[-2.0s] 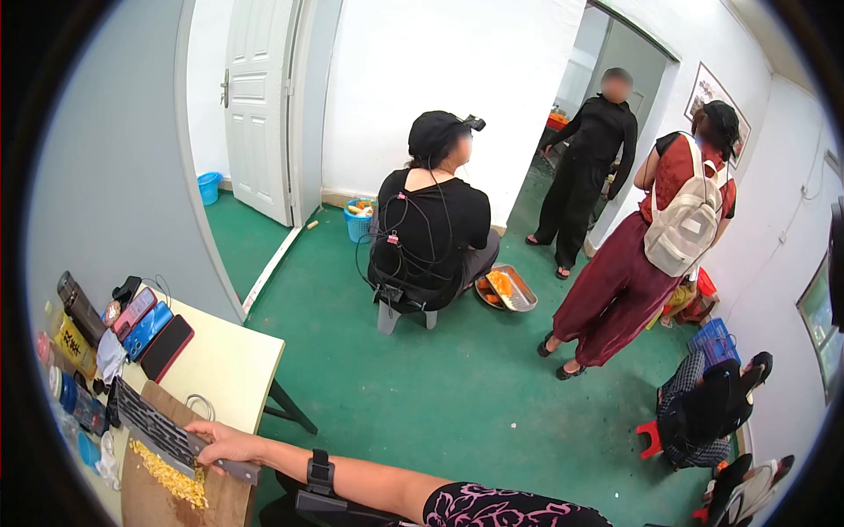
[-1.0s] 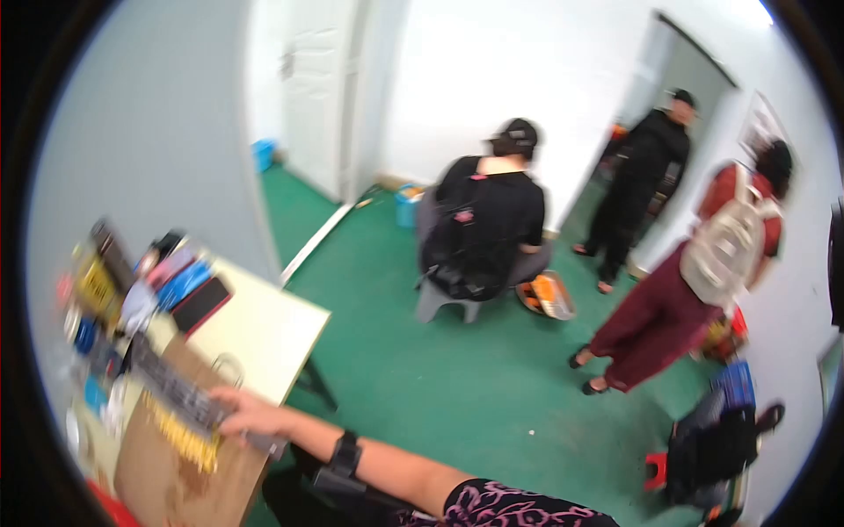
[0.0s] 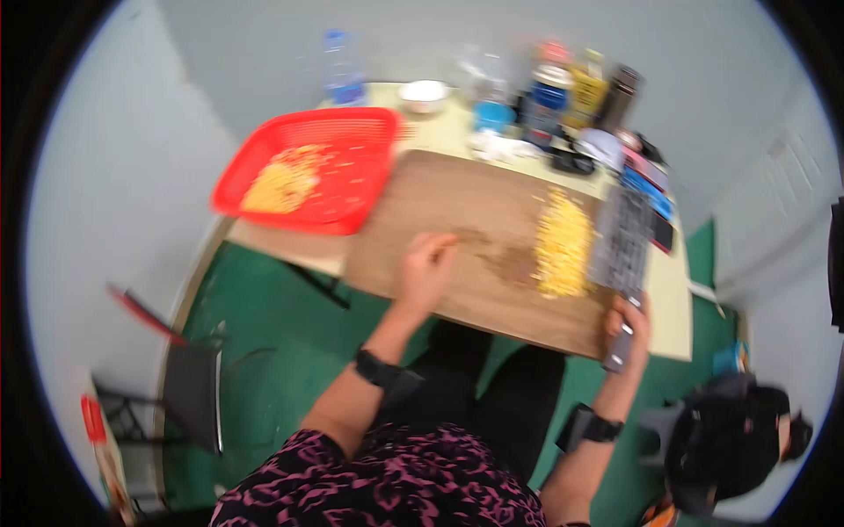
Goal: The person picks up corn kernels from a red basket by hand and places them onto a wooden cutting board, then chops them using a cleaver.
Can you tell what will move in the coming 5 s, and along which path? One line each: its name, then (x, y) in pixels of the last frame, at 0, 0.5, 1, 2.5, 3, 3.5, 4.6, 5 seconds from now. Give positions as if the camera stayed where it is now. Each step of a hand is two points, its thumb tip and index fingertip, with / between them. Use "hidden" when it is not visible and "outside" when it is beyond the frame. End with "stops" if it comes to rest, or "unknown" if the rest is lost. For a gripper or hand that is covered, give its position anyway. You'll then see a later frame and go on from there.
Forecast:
cleaver with patterned blade: (624, 250) (625, 249) (617, 247) (604, 235) (604, 237) (602, 237) (620, 255) (610, 246)
handful of yellow corn kernels: hidden (349, 205) (349, 205) (367, 218) (364, 210) (339, 193) (334, 173) (422, 183)
left hand: (449, 250)/(452, 240) (248, 220)/(243, 211) (261, 206)/(266, 200) (377, 201)/(383, 211) (379, 192)/(386, 202) (352, 184)/(354, 190) (345, 158)/(347, 166) (439, 170)/(439, 180)
right hand: (622, 302)/(626, 287) (629, 324)/(636, 302) (629, 328)/(615, 317) (599, 290)/(596, 295) (607, 298)/(603, 301) (606, 304)/(604, 307) (621, 334)/(630, 309) (614, 325)/(626, 295)

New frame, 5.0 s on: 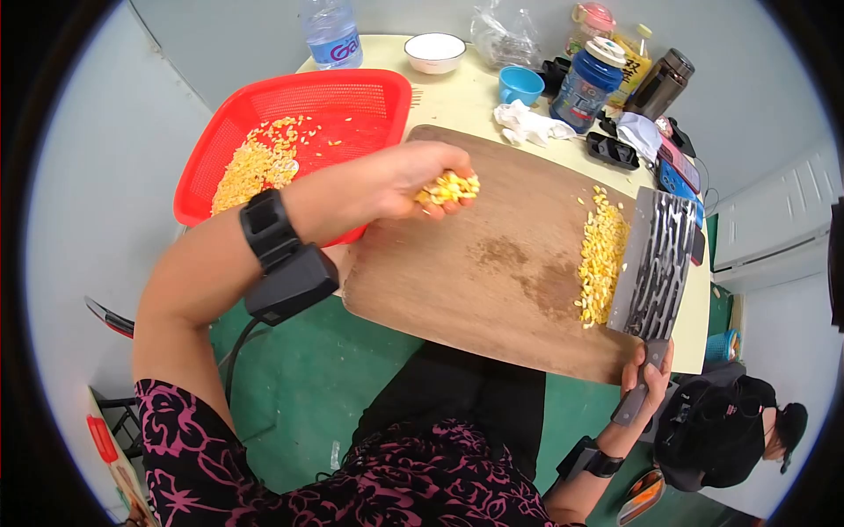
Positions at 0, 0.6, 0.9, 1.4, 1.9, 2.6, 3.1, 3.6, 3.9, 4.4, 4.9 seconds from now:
cleaver with patterned blade: (655, 273) (656, 279) (661, 282) (668, 279) (679, 278) (669, 275) (673, 275) (673, 279) (678, 284) (622, 298) (604, 300)
handful of yellow corn kernels: (448, 188) (514, 238) (521, 241) (511, 233) stops
left hand: (472, 172)/(471, 185) (525, 218)/(525, 221) (518, 226)/(516, 223) (541, 215)/(534, 215) (559, 145)/(561, 145) (576, 151)/(573, 149) (579, 151)/(579, 151) (546, 226)/(545, 221) (547, 298)/(549, 287) (544, 295)/(545, 288) (545, 298)/(546, 294)
right hand: (649, 365)/(662, 326) (652, 371)/(660, 326) (654, 370)/(660, 326) (658, 368)/(665, 328) (668, 366)/(674, 331) (666, 367)/(675, 327) (666, 365)/(680, 324) (662, 364)/(671, 326) (658, 367)/(672, 327) (598, 393)/(621, 340) (586, 390)/(604, 342)

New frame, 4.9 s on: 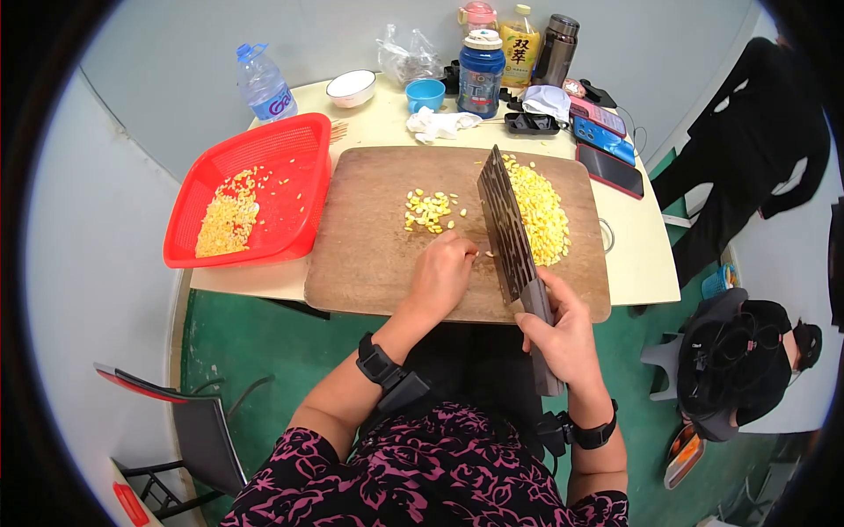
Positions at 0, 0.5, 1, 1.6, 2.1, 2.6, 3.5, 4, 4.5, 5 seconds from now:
cleaver with patterned blade: (509, 233) (510, 227) (494, 237) (491, 239) (484, 224) (532, 214) (520, 228) (501, 231) (488, 220) (531, 198)
left hand: (472, 256)/(472, 252) (474, 253)/(475, 248) (473, 254)/(475, 250) (475, 255)/(476, 250) (474, 254)/(476, 250) (472, 249)/(481, 237) (484, 252)/(484, 243) stops
right hand: (519, 317)/(528, 273) (524, 320)/(531, 276) (510, 331)/(519, 286) (509, 332)/(519, 288) (498, 311)/(508, 268) (538, 291)/(549, 250) (527, 313)/(535, 271) (514, 318)/(523, 276) (503, 313)/(513, 269) (534, 271)/(543, 234)

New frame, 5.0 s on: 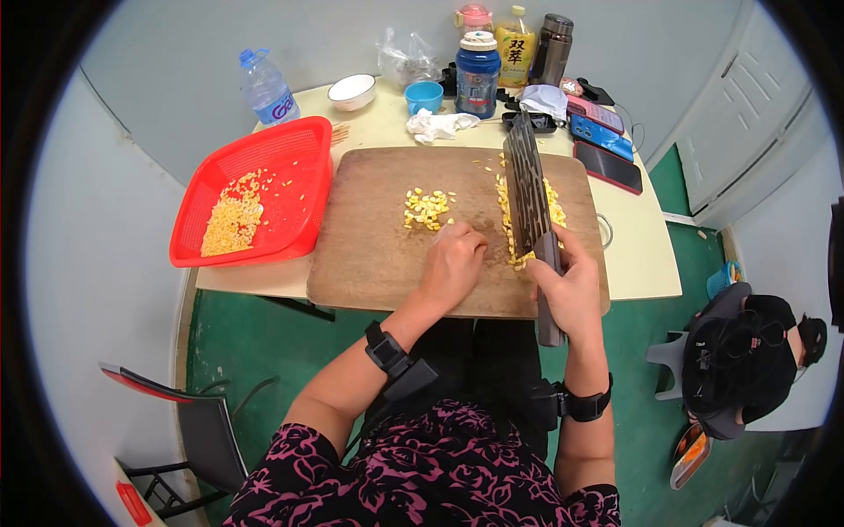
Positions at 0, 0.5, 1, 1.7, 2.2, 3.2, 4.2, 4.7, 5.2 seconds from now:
cleaver with patterned blade: (526, 191) (544, 200) (519, 212) (518, 224) (512, 230) (497, 237) (504, 238) (525, 226) (524, 232)
left hand: (481, 247)/(483, 241) (502, 245)/(500, 237) (479, 241)/(473, 239) (482, 248)/(476, 244) (483, 256)/(480, 253) (480, 265)/(479, 260) (434, 219)/(434, 214) (443, 217)/(442, 219) (437, 225)/(442, 220)
right hand: (530, 263)/(540, 227) (547, 280)/(557, 238) (531, 295)/(538, 253) (529, 305)/(537, 263) (525, 315)/(533, 273) (516, 319)/(522, 279) (515, 308)/(523, 269) (532, 304)/(543, 261) (529, 312)/(542, 271)

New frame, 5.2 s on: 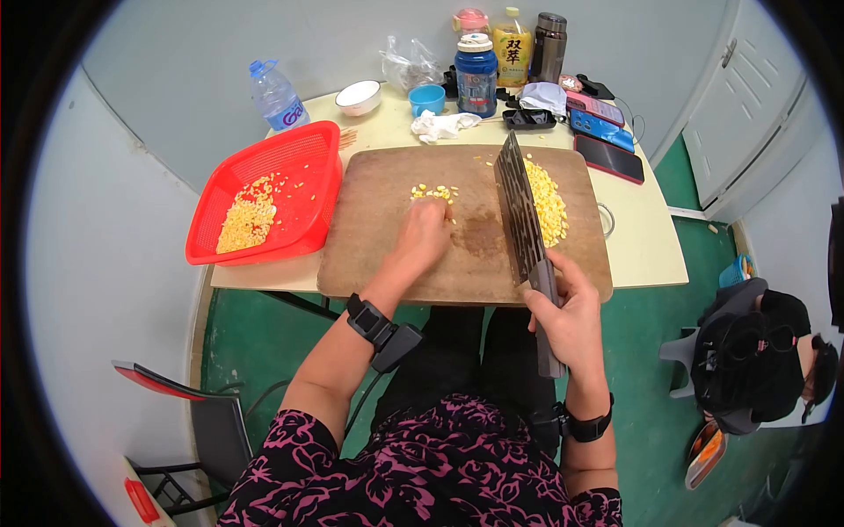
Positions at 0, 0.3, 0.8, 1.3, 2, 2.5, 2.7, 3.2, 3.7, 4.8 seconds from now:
cleaver with patterned blade: (520, 217) (513, 217) (499, 217) (482, 224) (516, 193) (501, 214) (521, 211) (523, 213) (524, 214) (497, 215)
left hand: (441, 218)/(445, 214) (481, 234)/(479, 229) (470, 240)/(470, 233) (472, 243)/(474, 238) (474, 244)/(477, 235) (417, 200)/(420, 191) (429, 191)/(433, 183) (437, 193)/(443, 193) (437, 195)/(442, 194) (485, 240)/(487, 233)
right hand: (528, 293)/(540, 255) (522, 295)/(534, 254) (510, 296)/(521, 258) (500, 305)/(508, 264) (519, 253)/(532, 225) (512, 281)/(521, 248) (528, 279)/(540, 245) (528, 279)/(543, 246) (529, 280)/(544, 247) (509, 292)/(521, 256)

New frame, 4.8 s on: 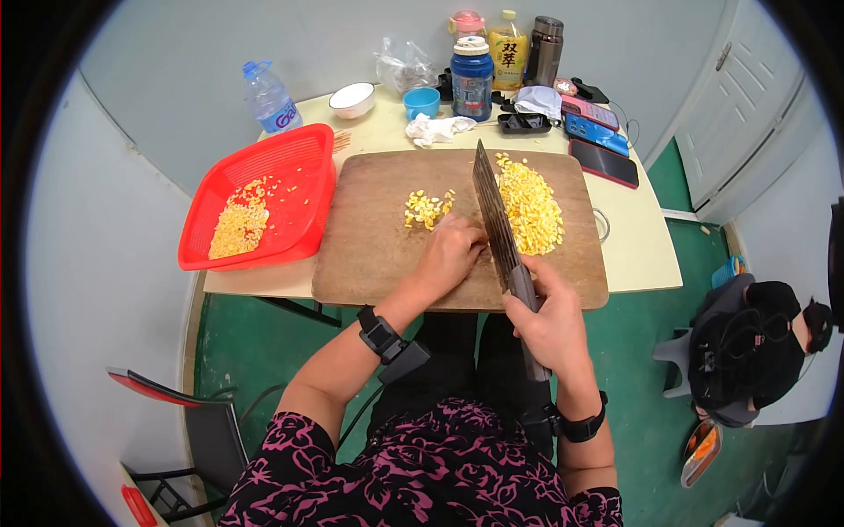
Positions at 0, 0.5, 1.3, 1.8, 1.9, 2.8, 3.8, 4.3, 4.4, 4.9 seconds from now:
cleaver with patterned blade: (496, 221) (491, 217) (490, 211) (522, 211) (523, 212) (510, 211) (484, 216) (513, 190) (516, 196) (506, 217)
left hand: (482, 246)/(484, 238) (481, 245)/(483, 240) (407, 209)/(409, 199) (428, 199)/(434, 192) (432, 197)/(440, 195) (481, 241)/(486, 239) (478, 242)/(481, 236) (477, 243)/(480, 237) (477, 238)/(480, 232) (437, 207)/(442, 204)
right hand: (508, 299)/(519, 263) (504, 293)/(515, 258) (506, 271)/(513, 239) (526, 277)/(541, 248) (527, 276)/(542, 249) (519, 279)/(531, 248) (496, 293)/(511, 252) (510, 240)/(525, 214) (518, 244)/(530, 216) (513, 282)/(525, 248)

